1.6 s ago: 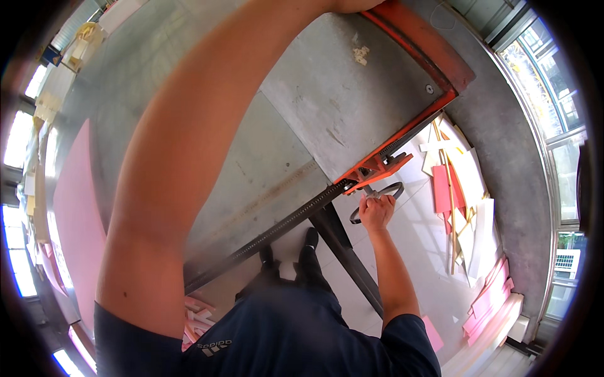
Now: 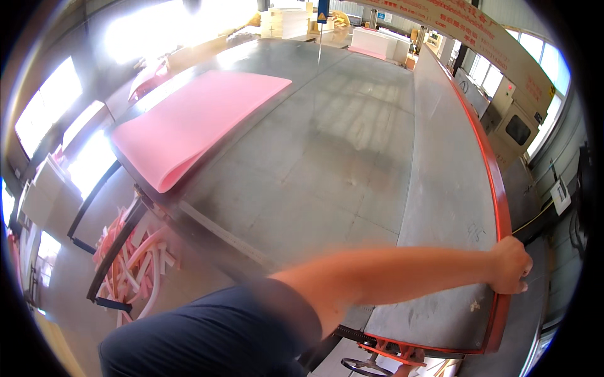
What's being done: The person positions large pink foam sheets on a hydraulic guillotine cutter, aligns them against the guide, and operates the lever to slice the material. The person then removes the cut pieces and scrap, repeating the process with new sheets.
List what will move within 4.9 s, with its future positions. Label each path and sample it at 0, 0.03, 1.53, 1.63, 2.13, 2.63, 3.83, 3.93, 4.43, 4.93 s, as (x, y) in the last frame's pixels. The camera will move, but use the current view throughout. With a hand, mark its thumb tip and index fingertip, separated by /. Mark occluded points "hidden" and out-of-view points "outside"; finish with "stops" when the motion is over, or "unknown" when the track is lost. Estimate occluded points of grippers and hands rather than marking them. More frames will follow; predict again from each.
large pink foam sheet: (193, 123) (193, 123) (185, 111) (195, 110) (275, 138) (312, 154) (292, 169) (295, 172) (290, 171) (275, 164)
orange-edged metal guide fence: (451, 203) (453, 199) (434, 142) stops
left hand: (517, 287)/(518, 273) (518, 285)/(521, 268) (155, 179)/(164, 180) (138, 183)/(149, 184) (187, 205)/(194, 203) (235, 198)/(233, 200) (208, 195)/(213, 200) (192, 182)/(198, 186) (189, 174)/(191, 182) (191, 179)/(192, 185)
right hand: (412, 345)/(409, 347) (410, 346)/(407, 348) (253, 177)/(260, 181) (272, 183)/(279, 187) (349, 219)/(354, 221) (384, 284)/(381, 285) (362, 284)/(358, 292) (352, 285)/(350, 294) (310, 250)/(318, 260) (301, 290)/(301, 297)

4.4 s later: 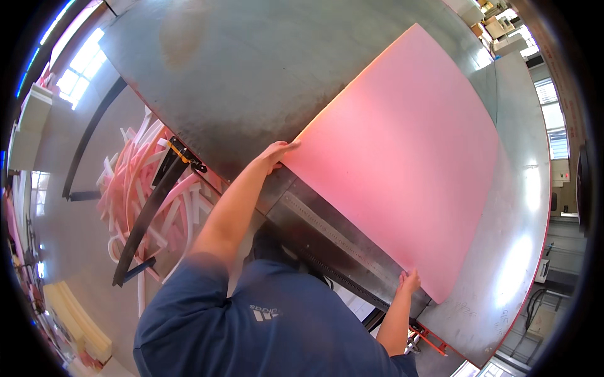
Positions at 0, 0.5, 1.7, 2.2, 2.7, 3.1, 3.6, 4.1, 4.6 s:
large pink foam sheet: (406, 160) (404, 157) (404, 158) (425, 144) (422, 178) (395, 143) stops
left hand: (299, 145)/(287, 146) (296, 150)/(288, 150) (298, 171)/(292, 137) (296, 163)/(292, 143) (273, 121)/(264, 116) (348, 178)/(341, 162) (361, 216)/(356, 200) (376, 219)/(371, 202) (375, 218)/(370, 204)
right hand: (416, 267)/(414, 270) (395, 292)/(390, 295) (377, 300)/(375, 301) (376, 295)/(375, 295) (373, 317)/(370, 319) (411, 347)/(403, 350) (414, 336)/(411, 336) (410, 338)/(405, 339) (410, 340)/(406, 339)

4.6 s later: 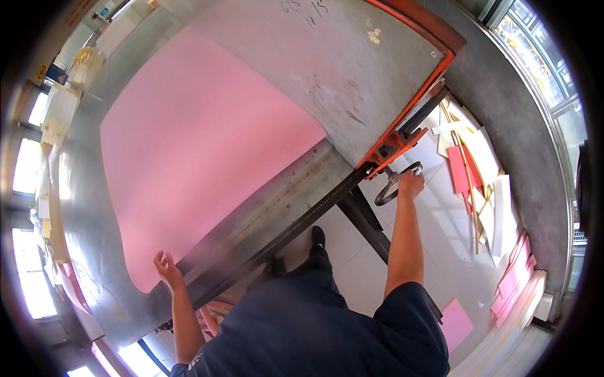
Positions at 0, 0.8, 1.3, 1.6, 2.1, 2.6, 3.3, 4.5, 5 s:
large pink foam sheet: (198, 146) (198, 146) (198, 146) (198, 146) (198, 146) (198, 146) (198, 146) (154, 169) (160, 164)
grey metal sliding table: (87, 174) (87, 174) (87, 174) (87, 174) (87, 174) (87, 174) (87, 174) (100, 227) (88, 214)
left hand: (167, 253)/(161, 251) (175, 245)/(168, 243) (185, 287)/(178, 290) (191, 299)/(185, 302) (200, 304)/(193, 307) (196, 287)/(188, 287) (151, 281)/(143, 279) (176, 286)/(166, 276) (173, 284)/(162, 274)
right hand: (411, 172)/(412, 174) (408, 174)/(411, 175) (426, 156)/(425, 159) (390, 136)/(392, 138) (395, 131)/(398, 134) (426, 140)/(429, 143) (189, 245)/(187, 234) (187, 264)/(185, 249) (183, 262)/(179, 248)

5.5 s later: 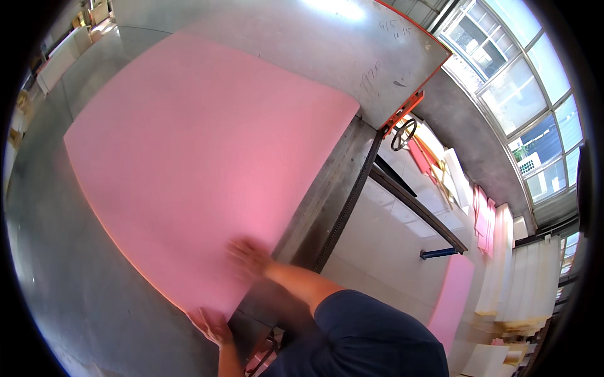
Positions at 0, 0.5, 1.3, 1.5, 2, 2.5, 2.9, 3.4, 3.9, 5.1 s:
large pink foam sheet: (203, 156) (208, 153) (206, 160) (215, 168) (210, 158) (217, 159) (230, 158) (247, 158) (247, 145) (243, 140)
grey metal sliding table: (66, 207) (94, 287) (120, 319) (124, 314) (96, 275) (96, 259) (120, 235) (154, 226) (152, 234) (134, 208)
left hand: (220, 315)/(201, 309) (235, 321)/(214, 316) (238, 328)/(218, 323) (241, 328)/(221, 322) (224, 316)/(202, 309) (225, 312)/(204, 303) (228, 285)/(209, 276) (233, 261)/(217, 251) (223, 245)/(208, 235) (218, 254)/(201, 243)
right hand: (238, 274)/(227, 256) (252, 278)/(243, 262) (259, 287)/(247, 270) (262, 287)/(250, 269) (245, 275)/(234, 256) (248, 269)/(238, 251) (253, 245)/(245, 228) (261, 220)/(256, 207) (254, 206)/(251, 192) (254, 213)/(249, 195)

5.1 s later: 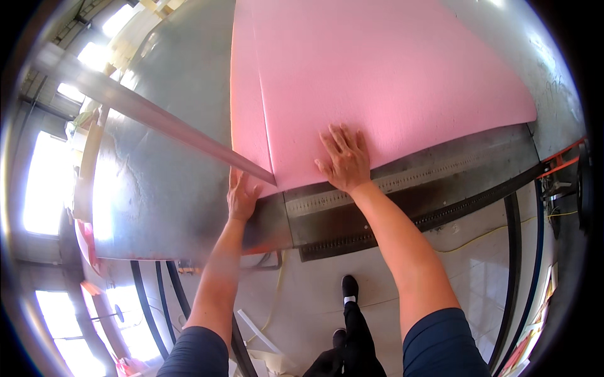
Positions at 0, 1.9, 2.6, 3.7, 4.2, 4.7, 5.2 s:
large pink foam sheet: (368, 75) (339, 47) (337, 46) (337, 55) (357, 67) hidden hidden
narrow pink foam strip: hidden (283, 105) hidden (259, 110) (221, 132) (270, 314) outside
grey metal sliding table: (189, 104) (180, 95) (171, 104) (155, 118) stops
left hand: (261, 185)/(247, 165) (275, 198)/(259, 171) unknown
right hand: (320, 159)/(325, 134) (333, 168)/(338, 143) (327, 176)/(334, 151) (332, 220)/(337, 196) (330, 242)/(335, 216) (247, 274)/(234, 289) outside

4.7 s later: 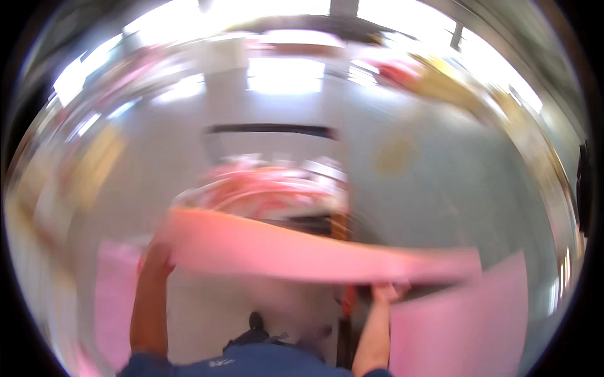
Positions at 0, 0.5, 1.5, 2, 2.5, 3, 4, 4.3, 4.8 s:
narrow pink foam strip: (316, 259) (206, 276) (102, 283) (121, 334) hidden outside stops
left hand: (181, 240)/(186, 224) (114, 323)/(113, 320) (82, 344)/(85, 346) outside outside outside outside outside outside
right hand: (406, 284)/(396, 272) (178, 228)/(188, 212) (81, 312)/(79, 304) (75, 330)/(79, 328) unknown

